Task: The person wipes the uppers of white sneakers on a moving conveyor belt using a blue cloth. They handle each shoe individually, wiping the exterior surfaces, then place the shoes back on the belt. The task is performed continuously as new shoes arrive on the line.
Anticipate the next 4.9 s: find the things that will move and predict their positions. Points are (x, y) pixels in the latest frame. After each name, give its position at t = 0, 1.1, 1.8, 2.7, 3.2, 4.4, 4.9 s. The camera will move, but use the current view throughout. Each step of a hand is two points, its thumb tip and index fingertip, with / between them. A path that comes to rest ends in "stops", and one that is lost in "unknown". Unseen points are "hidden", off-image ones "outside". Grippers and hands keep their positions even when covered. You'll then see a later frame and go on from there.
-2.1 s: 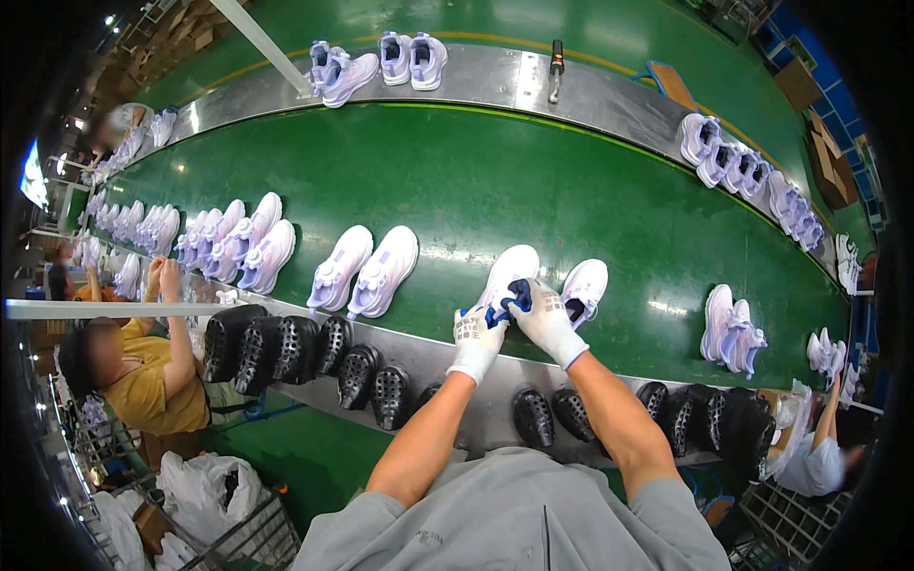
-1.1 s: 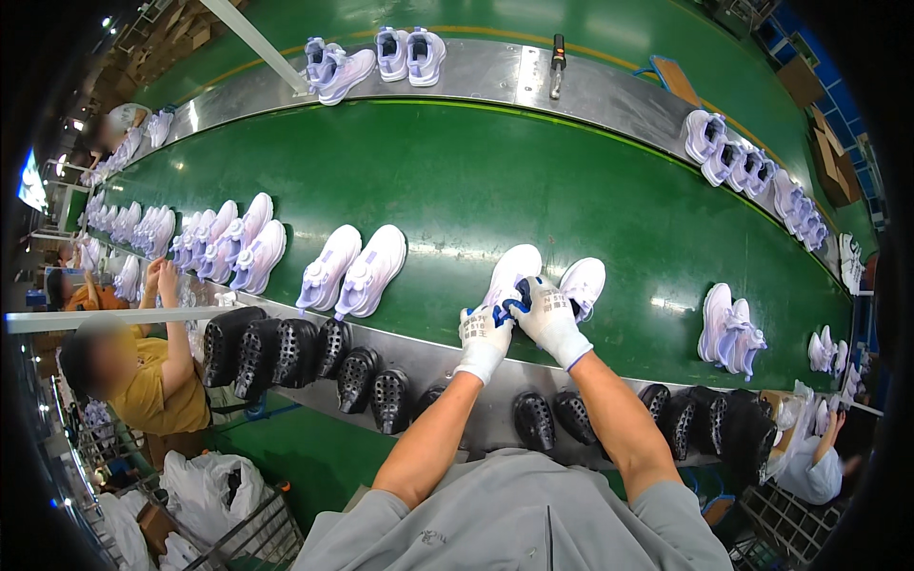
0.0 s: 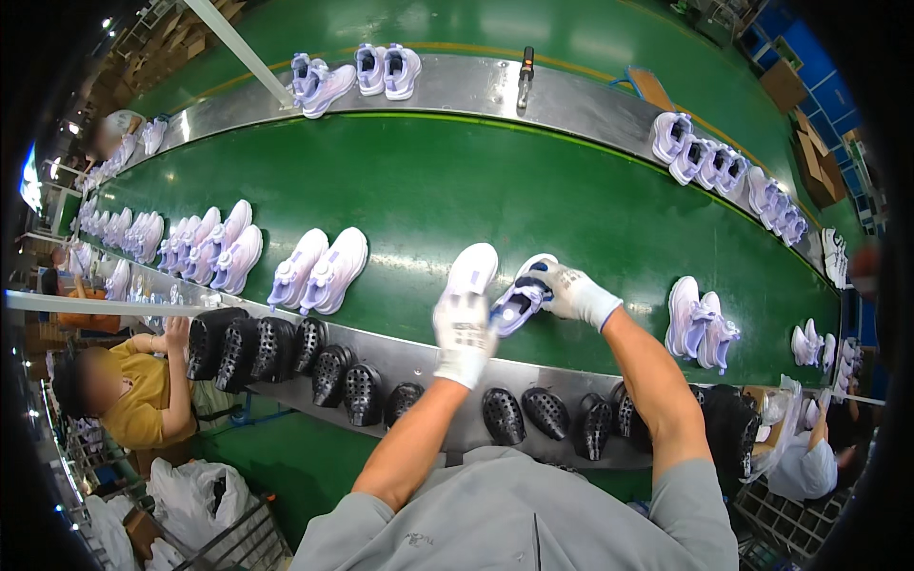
white and lilac sneaker: (467, 281) (406, 280) stops
white and lilac sneaker: (523, 295) (523, 296) (523, 294) (516, 295) (509, 295) (497, 295) (499, 292)
left hand: (494, 318)/(481, 300) (513, 325)/(504, 325) (515, 331)/(507, 329) (507, 329)/(503, 330) (502, 330)/(498, 333) stops
right hand: (541, 304)/(524, 280) (534, 346)/(524, 306) (514, 313)/(532, 308) (510, 311)/(530, 304) (504, 314)/(524, 304) (493, 313)/(503, 296) (500, 319)/(509, 299)

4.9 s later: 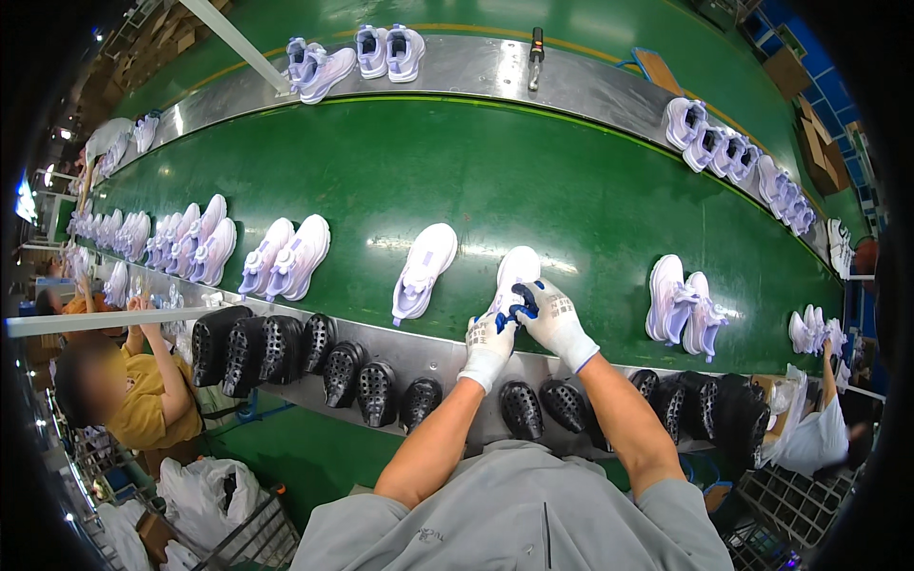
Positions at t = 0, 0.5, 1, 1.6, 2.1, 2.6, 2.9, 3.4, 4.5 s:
white and lilac sneaker: (514, 283) (510, 280) (504, 280) (468, 263) (432, 266) stops
white and lilac sneaker: (700, 313) (700, 313) (700, 313) (696, 307) (670, 292) (640, 304) (640, 304) (635, 286) (614, 297)
black perforated shoe insert: (563, 404) (563, 404) (563, 404) (563, 404) (563, 404) (558, 397) (570, 395) (627, 355) (616, 315)
left hand: (512, 322)/(505, 324) (509, 325)/(501, 324) (483, 313)/(483, 289) (489, 303)/(487, 266) (538, 345)/(528, 325) (522, 400)/(527, 366) (563, 383)/(578, 356) (628, 305)/(647, 282) (609, 309)/(615, 286)
right hand: (515, 311)/(523, 289) (513, 311)/(511, 286) (503, 322)/(517, 290) (683, 325)/(690, 325) (635, 312)/(653, 306) (559, 429)/(573, 410) (575, 426)/(592, 403) (638, 366)/(634, 372) (604, 324)/(624, 312)

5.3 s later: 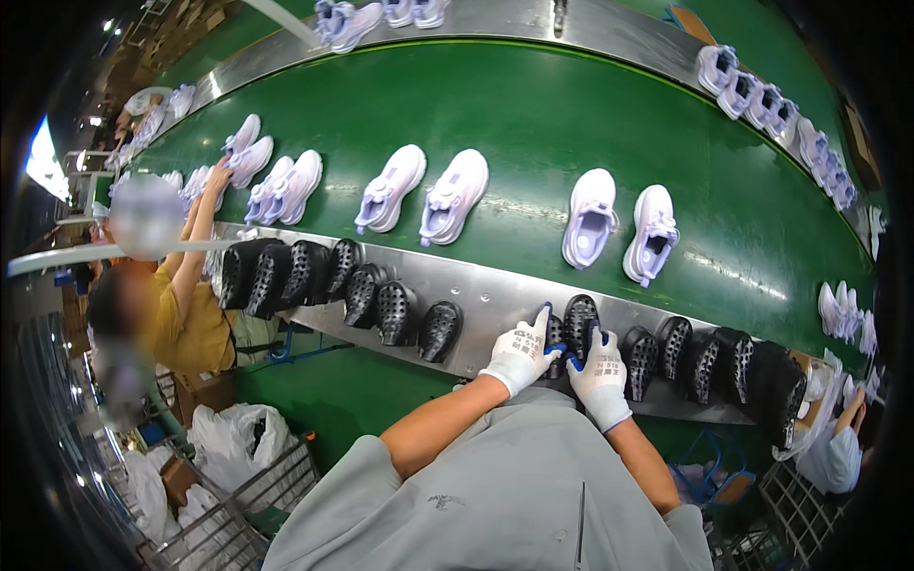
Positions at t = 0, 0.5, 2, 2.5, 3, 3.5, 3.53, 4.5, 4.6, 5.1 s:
white and lilac sneaker: (588, 217) (588, 217) (588, 217) (588, 217) (588, 217) (588, 217) (588, 217) (554, 195) (557, 201) (548, 193)
black perforated shoe insert: (440, 330) (440, 330) (440, 330) (440, 330) (443, 334) (538, 326) (538, 317) (564, 218) (561, 222) (545, 213)
black perforated shoe insert: (551, 343) (533, 325) (584, 322) (580, 336) (552, 330) (563, 329) (563, 329) (585, 327) stops
left hand: (555, 355)/(540, 308) (523, 363)/(547, 329) (489, 347)/(485, 321) (504, 349)/(497, 328) (452, 373)/(429, 353) (541, 283)/(549, 267) (537, 276)/(544, 263) (570, 241)/(545, 179) (566, 242)/(540, 183) (547, 223)/(532, 189)
right hand: (569, 364)/(597, 330) (568, 358)/(593, 327) (582, 367)/(605, 350) (578, 361)/(604, 333) (538, 339)/(543, 317) (545, 324)/(542, 318) (547, 326)/(552, 317) (563, 244)/(582, 220) (567, 239)/(580, 221) (558, 225)/(569, 212)

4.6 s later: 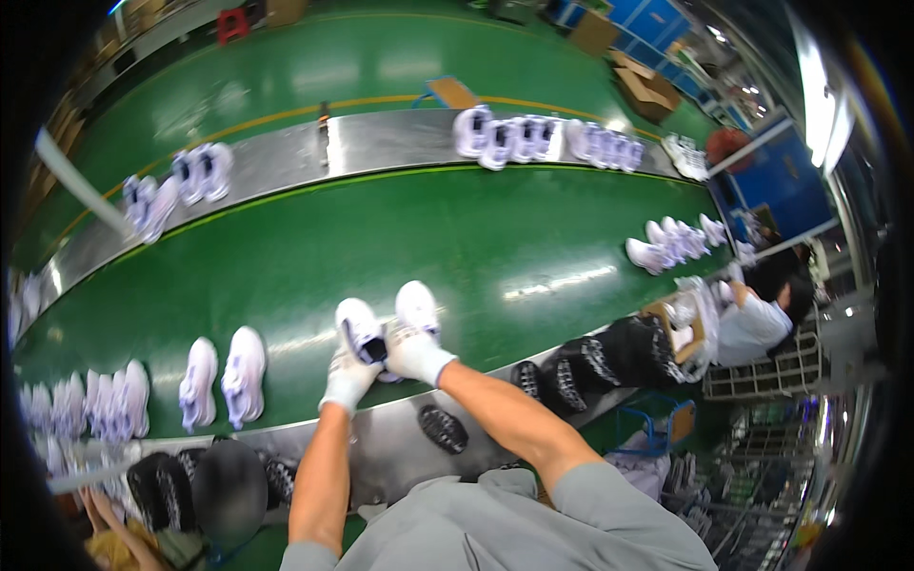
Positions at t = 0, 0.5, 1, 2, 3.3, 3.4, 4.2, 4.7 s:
white and lilac sneaker: (361, 333) (351, 329) (381, 332) (375, 336) (341, 336) (349, 335) (341, 337) (336, 339)
left hand: (385, 363)/(341, 321) (362, 353)/(338, 329) (387, 371)/(373, 346) (383, 356)/(379, 362) (358, 366)/(351, 374) stops
right hand: (385, 361)/(389, 338) (372, 352)/(376, 335) (443, 355)/(426, 326) (408, 353)/(379, 331) (359, 356)/(359, 341) (353, 358)/(354, 341) (347, 360)/(355, 350) (349, 359)/(343, 339)

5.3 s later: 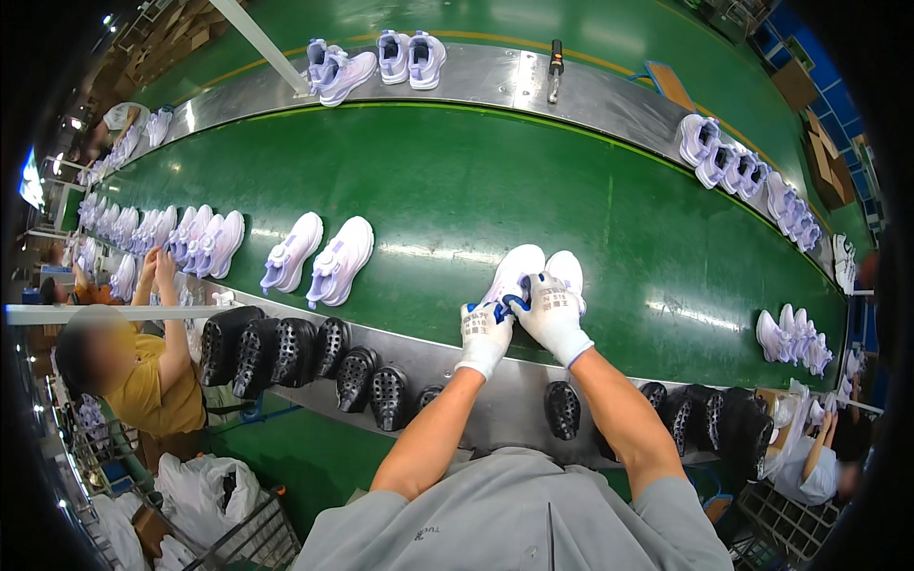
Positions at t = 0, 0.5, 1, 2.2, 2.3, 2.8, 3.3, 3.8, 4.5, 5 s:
white and lilac sneaker: (513, 280) (506, 278) (513, 275) (514, 298) stops
white and lilac sneaker: (566, 284) (566, 284) (566, 284) (554, 310) (551, 310) (554, 311) (550, 305) (548, 306) (545, 302) (540, 299)
left hand: (506, 310)/(502, 318) (505, 306)/(499, 317) (512, 300)/(500, 284) (549, 344)/(546, 327) (540, 350)/(542, 337) (543, 334)/(532, 331) (538, 332)/(532, 331) (537, 338)/(534, 340) (530, 333)/(525, 340) (526, 334)/(521, 337)
right hand: (512, 300)/(527, 283) (504, 299)/(520, 285) (589, 305)/(594, 280) (560, 328)/(553, 302) (554, 328)/(549, 304) (565, 333)/(554, 301) (555, 327)/(563, 304) (547, 319)/(564, 314) (538, 318)/(555, 314) (529, 315)/(551, 311)

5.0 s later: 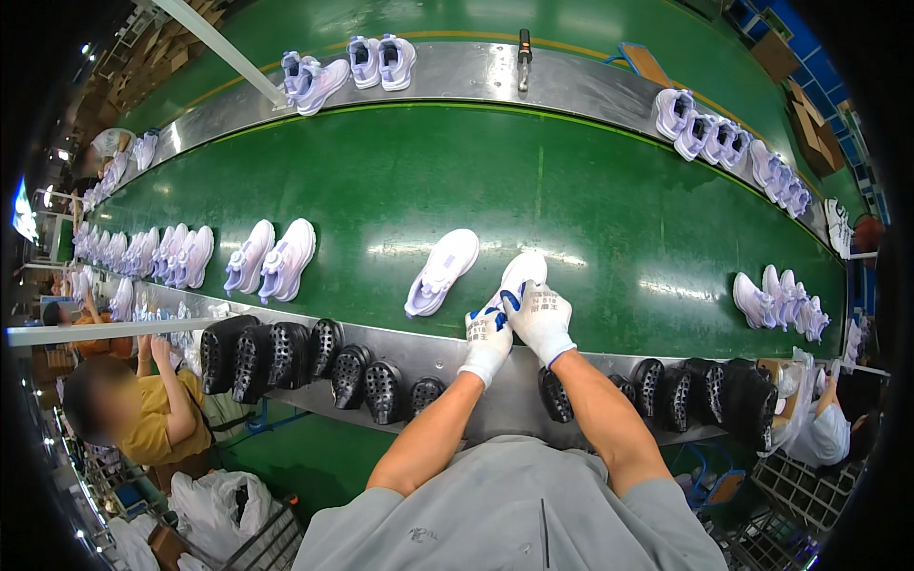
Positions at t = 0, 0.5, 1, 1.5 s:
white and lilac sneaker: (441, 271) (441, 271) (468, 256) (475, 248)
white and lilac sneaker: (518, 284) (511, 285) (500, 295) (462, 270)
left hand: (508, 321)/(504, 324) (501, 322)/(498, 327) (432, 288)/(403, 256) (403, 269)/(384, 244)
right hand: (507, 301)/(530, 295) (509, 311)/(516, 287) (495, 322)/(525, 285) (553, 301)/(566, 278)

